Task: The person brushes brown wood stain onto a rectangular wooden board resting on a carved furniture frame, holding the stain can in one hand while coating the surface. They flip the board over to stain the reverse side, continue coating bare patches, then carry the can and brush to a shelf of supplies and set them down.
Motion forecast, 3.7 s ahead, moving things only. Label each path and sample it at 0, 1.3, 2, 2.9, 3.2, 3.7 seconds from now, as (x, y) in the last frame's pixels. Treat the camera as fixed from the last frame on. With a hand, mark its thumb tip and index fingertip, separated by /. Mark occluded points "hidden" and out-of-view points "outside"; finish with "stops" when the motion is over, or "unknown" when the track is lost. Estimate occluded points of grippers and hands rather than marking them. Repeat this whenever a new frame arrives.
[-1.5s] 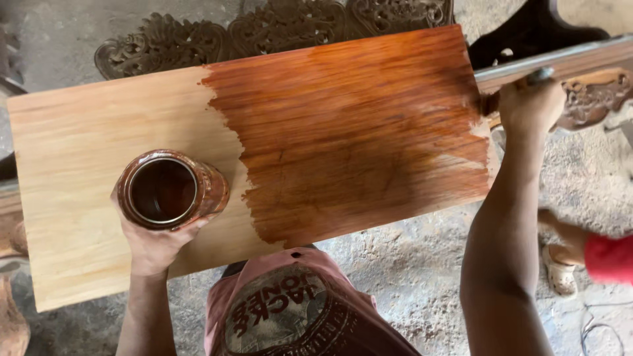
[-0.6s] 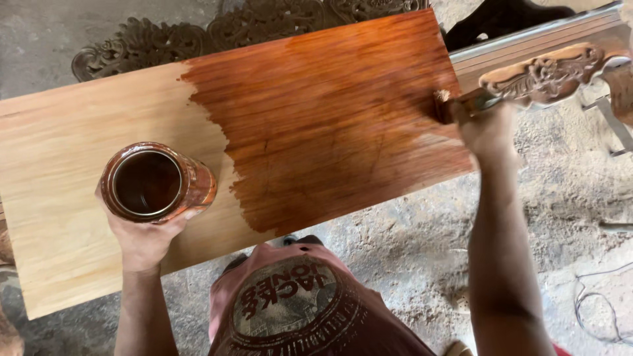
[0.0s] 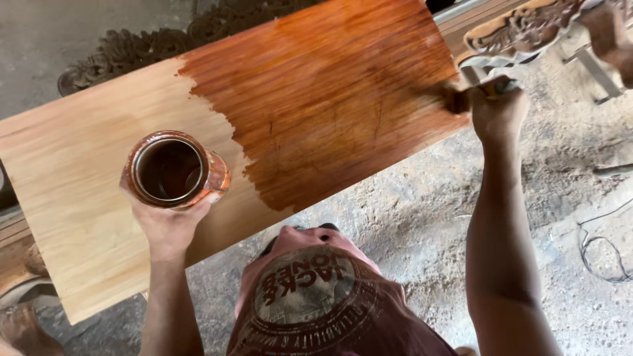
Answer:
open can of brown wood stain: (174, 170) (225, 168) (243, 165) (242, 173) (235, 180) (216, 195)
paintbrush with yellow and black handle: (479, 93) (260, 154) (487, 124) (410, 134) (429, 98) (462, 34)
left hand: (215, 194)/(145, 162) (246, 186)/(182, 150) (281, 189)/(227, 147) (281, 200)/(214, 157) (274, 206)/(203, 165) (259, 218)/(176, 185)
right hand: (470, 88)/(466, 97) (242, 157)/(252, 148) (469, 120)/(474, 116) (421, 124)/(419, 129) (431, 97)/(431, 105) (456, 38)/(455, 35)

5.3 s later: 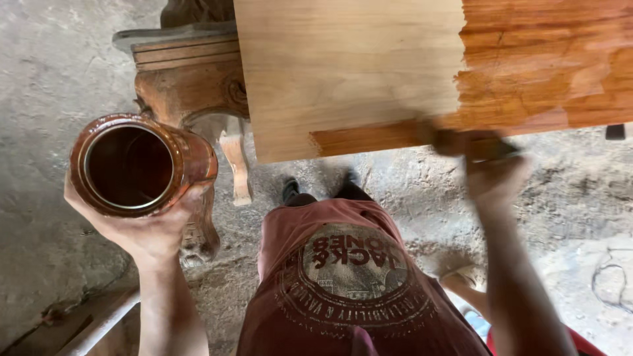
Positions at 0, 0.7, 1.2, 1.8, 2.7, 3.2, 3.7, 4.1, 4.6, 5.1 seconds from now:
open can of brown wood stain: (139, 165) (133, 177) (137, 184) (158, 168) (337, 169) (516, 228) (518, 248) (503, 241) (404, 202) (330, 114)
paintbrush with yellow and black handle: (470, 144) (315, 157) (302, 156) (332, 181) (486, 232) outside outside outside (504, 332) (516, 271)
left hand: (204, 189)/(90, 164) (190, 198)/(86, 176) (189, 203)/(96, 180) (207, 198)/(116, 160) (347, 208)/(322, 124) (492, 266)/(533, 193) (489, 273)/(553, 225) (469, 268)/(535, 229) (388, 251)/(436, 206) (342, 187)/(368, 171)
right hand: (493, 139)/(473, 136) (292, 165)/(287, 158) (291, 165)/(290, 160) (347, 184)/(343, 184) (482, 231)/(489, 224) outside outside outside (495, 328)/(510, 322) (486, 265)/(512, 258)

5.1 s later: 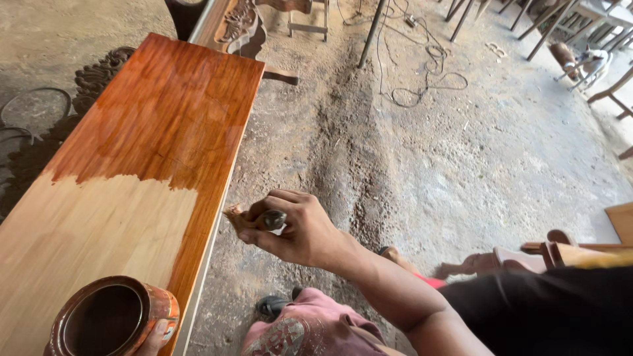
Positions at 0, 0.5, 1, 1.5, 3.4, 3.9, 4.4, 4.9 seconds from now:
open can of brown wood stain: (111, 319) (219, 264) (254, 250) (272, 244) outside outside outside outside
paintbrush with yellow and black handle: (257, 220) (311, 222) (321, 227) (337, 227) (155, 329) (138, 337) (26, 343) outside
left hand: (188, 317)/(179, 293) (252, 281)/(210, 252) (280, 275)/(231, 235) (293, 269)/(263, 226) outside outside outside outside
right hand: (247, 237)/(249, 220) (300, 236)/(305, 224) (316, 241)/(322, 225) (334, 237)/(334, 222) (150, 311)/(154, 318) (137, 337)/(143, 339) (14, 348)/(28, 347) outside

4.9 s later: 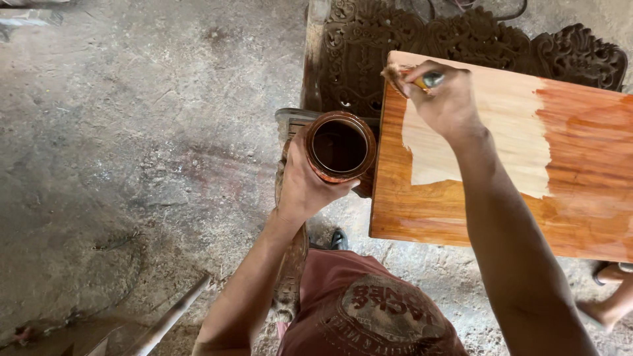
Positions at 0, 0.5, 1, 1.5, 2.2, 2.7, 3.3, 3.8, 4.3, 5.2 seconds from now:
paintbrush with yellow and black handle: (412, 80) (434, 50) (446, 64) (445, 108) (532, 148) (555, 186) (421, 178) (455, 126) (438, 87) (415, 136)
right hand: (416, 86)/(416, 86) (425, 48)/(427, 54) (431, 49)/(434, 51) (451, 104)/(452, 103) (516, 131)/(516, 143) (527, 174)/(528, 177) (460, 176)/(452, 176) (450, 120)/(454, 118) (430, 94)/(439, 101) (445, 121)/(445, 121)

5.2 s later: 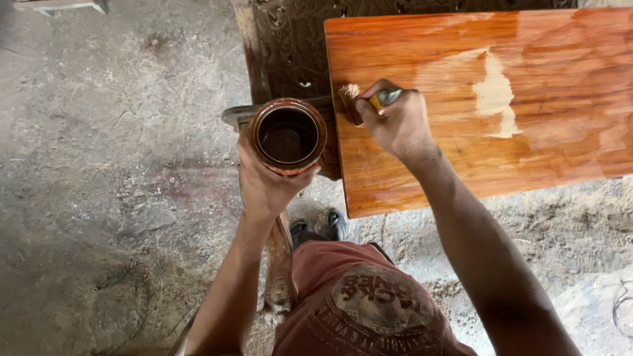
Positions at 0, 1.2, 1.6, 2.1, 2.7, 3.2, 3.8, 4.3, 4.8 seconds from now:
open can of brown wood stain: (289, 136) (280, 134) (296, 141) (377, 150) (388, 148) (400, 151) (401, 153) (418, 157) (417, 156)
paintbrush with yellow and black handle: (371, 101) (461, 187) (434, 120) (451, 98) (443, 154) (480, 133) (570, 152) (489, 141) (488, 107)
left hand: (317, 165)/(256, 123) (309, 163)/(259, 124) (326, 163)/(265, 128) (399, 177)/(352, 134) (410, 175)/(358, 132) (421, 175)/(382, 132) (420, 190)/(383, 133) (422, 192)/(409, 138) (421, 191)/(404, 124)
right hand: (396, 79)/(397, 78) (495, 186)/(477, 180) (455, 133)/(456, 123) (460, 97)/(463, 98) (432, 162)/(441, 156) (458, 132)/(463, 127) (579, 147)/(575, 143) (486, 145)/(494, 139) (480, 115)/(486, 104)

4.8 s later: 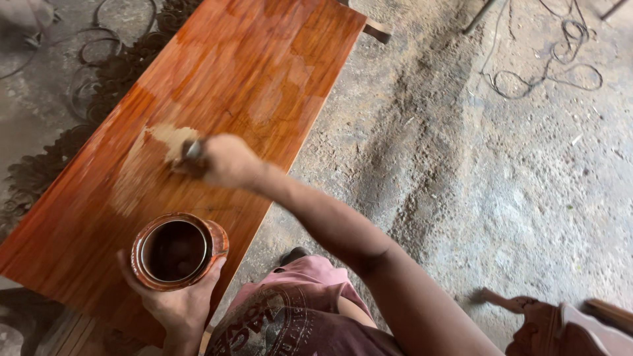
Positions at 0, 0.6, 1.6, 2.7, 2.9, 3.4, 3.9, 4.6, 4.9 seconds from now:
open can of brown wood stain: (178, 251) (183, 249) (189, 238) (185, 241) (186, 241) (188, 244) (183, 248) (188, 244) (190, 239)
paintbrush with yellow and black handle: (189, 156) (217, 94) (127, 124) (55, 170) (84, 108) (135, 147) (209, 56) (179, 151) (248, 145)
left hand: (220, 260)/(129, 254) (179, 268)/(165, 242) (227, 249)/(152, 240) (223, 245)/(141, 245) (225, 248)/(146, 244) (226, 250)/(145, 245) (224, 247)/(144, 243) (240, 260)/(135, 266) (232, 241)/(149, 260)
right hand: (191, 167)/(186, 155) (201, 107)/(217, 108) (120, 135)/(140, 134) (63, 159)/(70, 160) (81, 105)/(89, 107) (120, 154)/(132, 156) (196, 36)/(207, 38) (182, 151)/(185, 152) (245, 150)/(245, 150)

